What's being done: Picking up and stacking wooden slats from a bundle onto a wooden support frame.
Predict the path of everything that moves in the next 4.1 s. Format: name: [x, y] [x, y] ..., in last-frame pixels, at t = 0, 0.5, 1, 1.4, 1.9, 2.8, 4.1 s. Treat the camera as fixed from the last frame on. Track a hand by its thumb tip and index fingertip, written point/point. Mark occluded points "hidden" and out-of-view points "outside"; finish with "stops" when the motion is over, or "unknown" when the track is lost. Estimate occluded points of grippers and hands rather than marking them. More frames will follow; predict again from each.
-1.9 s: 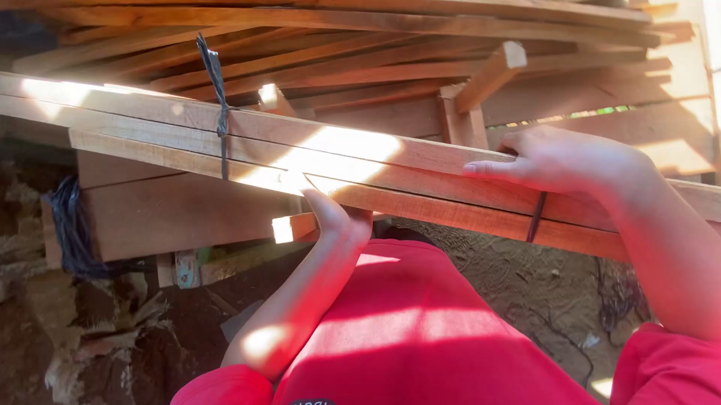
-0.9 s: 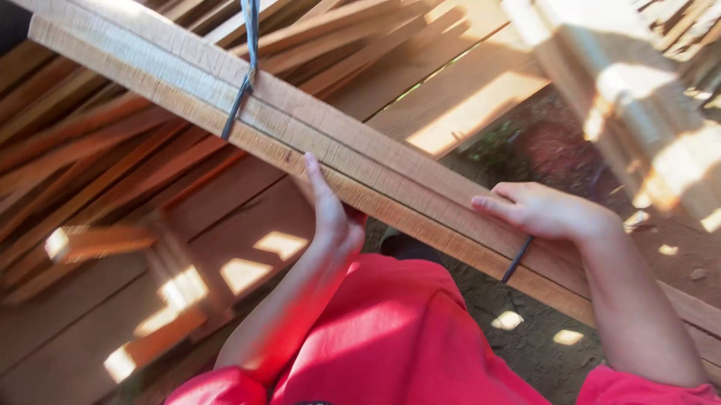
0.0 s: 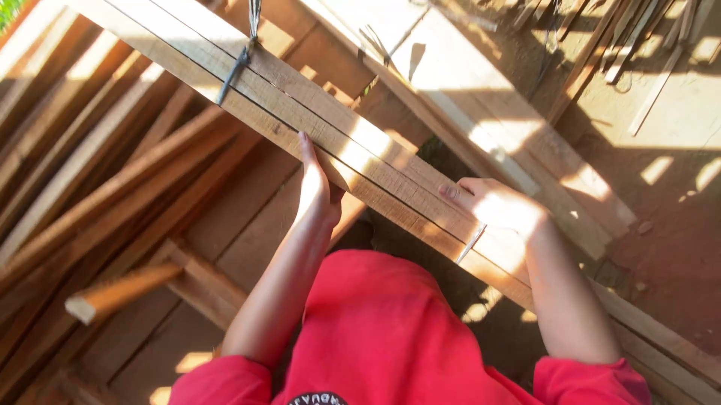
tied bundle of wooden slats: [355, 155] [353, 31] [332, 53] [322, 69] [315, 70] [316, 64] [315, 40]
left hand: [301, 121]/[320, 148] [295, 8]/[318, 39] [269, 19]/[288, 54] [263, 36]/[275, 75] [264, 38]/[276, 81] [274, 4]/[277, 58] outside/[264, 39]
right hand: [442, 189]/[455, 206] [427, 81]/[441, 88] [399, 95]/[413, 110] [386, 113]/[389, 132] [384, 113]/[385, 130] [372, 118]/[375, 130] [467, 187]/[431, 204]

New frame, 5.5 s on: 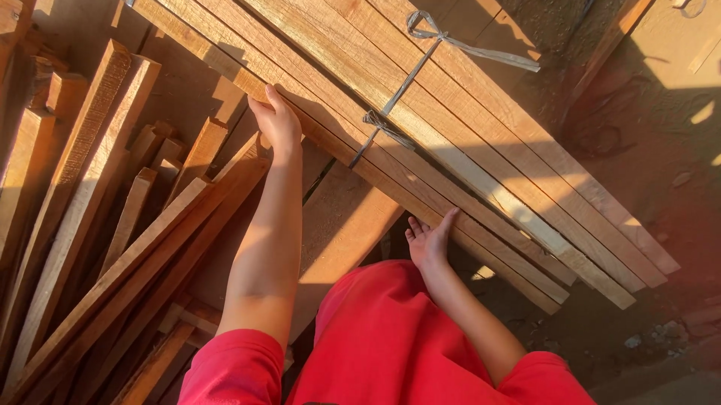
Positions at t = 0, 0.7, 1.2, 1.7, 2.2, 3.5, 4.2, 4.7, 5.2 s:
tied bundle of wooden slats: [266, 72] [266, 76] [233, 68] [249, 77] [242, 68] outside stops
left hand: [271, 86]/[252, 94] [279, 92]/[237, 93] [294, 85]/[250, 64] [256, 43]/[212, 30] [239, 25]/[193, 9] outside outside outside outside
right hand: [462, 205]/[430, 210] [388, 217]/[385, 216] [329, 175]/[343, 129] [346, 180]/[355, 134] [345, 172]/[351, 123] outside/[173, 387] [138, 396]/[135, 383] [145, 375]/[146, 370] [138, 375]/[143, 369]

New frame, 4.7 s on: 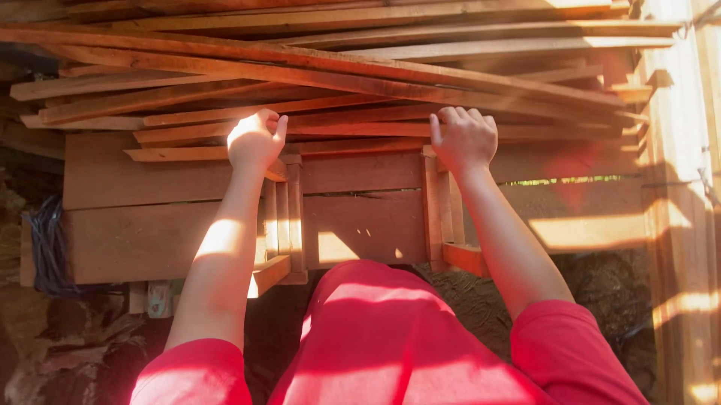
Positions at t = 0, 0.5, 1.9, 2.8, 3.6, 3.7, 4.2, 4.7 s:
long wooden slat: [315, 60] [315, 60] [315, 60] [315, 59] [335, 78] [339, 82] [365, 153] [374, 170]
left hand: [287, 120]/[276, 121] [285, 119]/[280, 125] [276, 115]/[271, 123] [314, 86]/[300, 66] [292, 81]/[282, 66] [295, 85]/[288, 67] [314, 182]/[309, 171] [337, 190]/[334, 175]
right hand: [435, 118]/[444, 117] [442, 113]/[448, 115] [433, 113]/[440, 115] [396, 78]/[413, 62] [399, 94]/[414, 75] [405, 97]/[415, 66] [426, 161]/[445, 146] [423, 182]/[423, 161]

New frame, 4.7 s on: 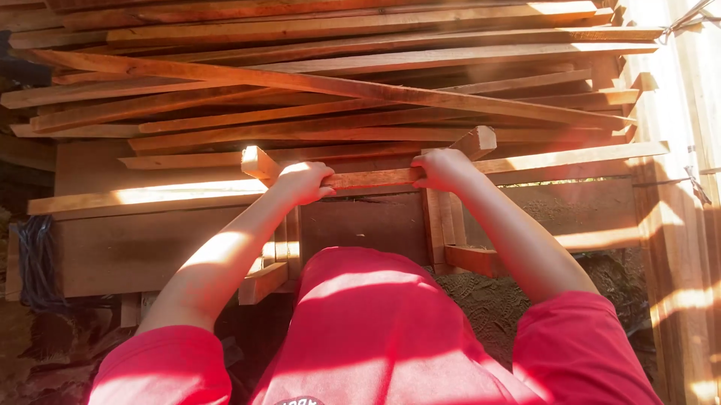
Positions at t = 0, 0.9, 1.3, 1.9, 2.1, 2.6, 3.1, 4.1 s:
long wooden slat: [366, 179] [352, 198] [351, 232] [351, 261] [351, 261] [350, 264] [353, 263] [354, 258]
left hand: [332, 195]/[329, 180] [339, 200]/[330, 194] [337, 236]/[331, 227] [335, 269]/[330, 254] [334, 268]/[331, 255] [334, 272]/[328, 258] [336, 270]/[329, 261] [330, 265]/[328, 256]
right hand: [416, 187]/[416, 168] [363, 195]/[373, 191] [370, 236]/[374, 226] [368, 268]/[374, 255] [367, 267]/[374, 256] [368, 269]/[376, 254] [385, 270]/[393, 258] [384, 263]/[388, 253]

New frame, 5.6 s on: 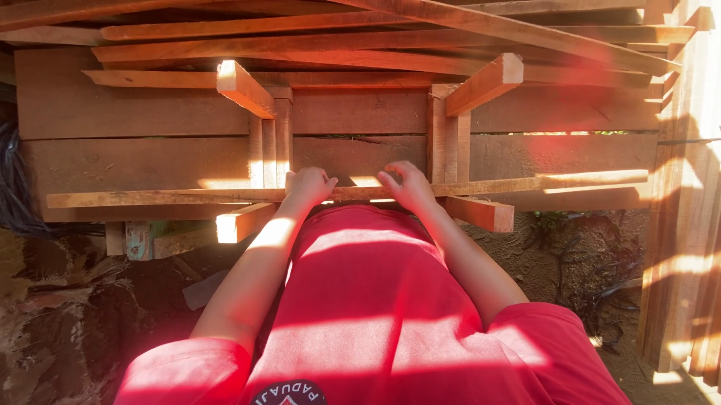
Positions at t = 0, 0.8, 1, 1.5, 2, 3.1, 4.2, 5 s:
long wooden slat: [394, 4] outside outside outside [375, 91] [366, 111] [359, 177] [363, 165]
left hand: [333, 181]/[327, 189] outside [300, 8]/outside [291, 45]/[265, 13] [309, 122]/[305, 99] [357, 145]/[338, 111] [342, 195]/[334, 165] [348, 193]/[334, 154]
right hand: [382, 176]/[386, 170] [394, 6]/outside [426, 7]/outside [425, 48]/[444, 18] [423, 126]/[425, 96] [379, 123]/[390, 112] [363, 178]/[377, 170] [368, 175]/[378, 164]

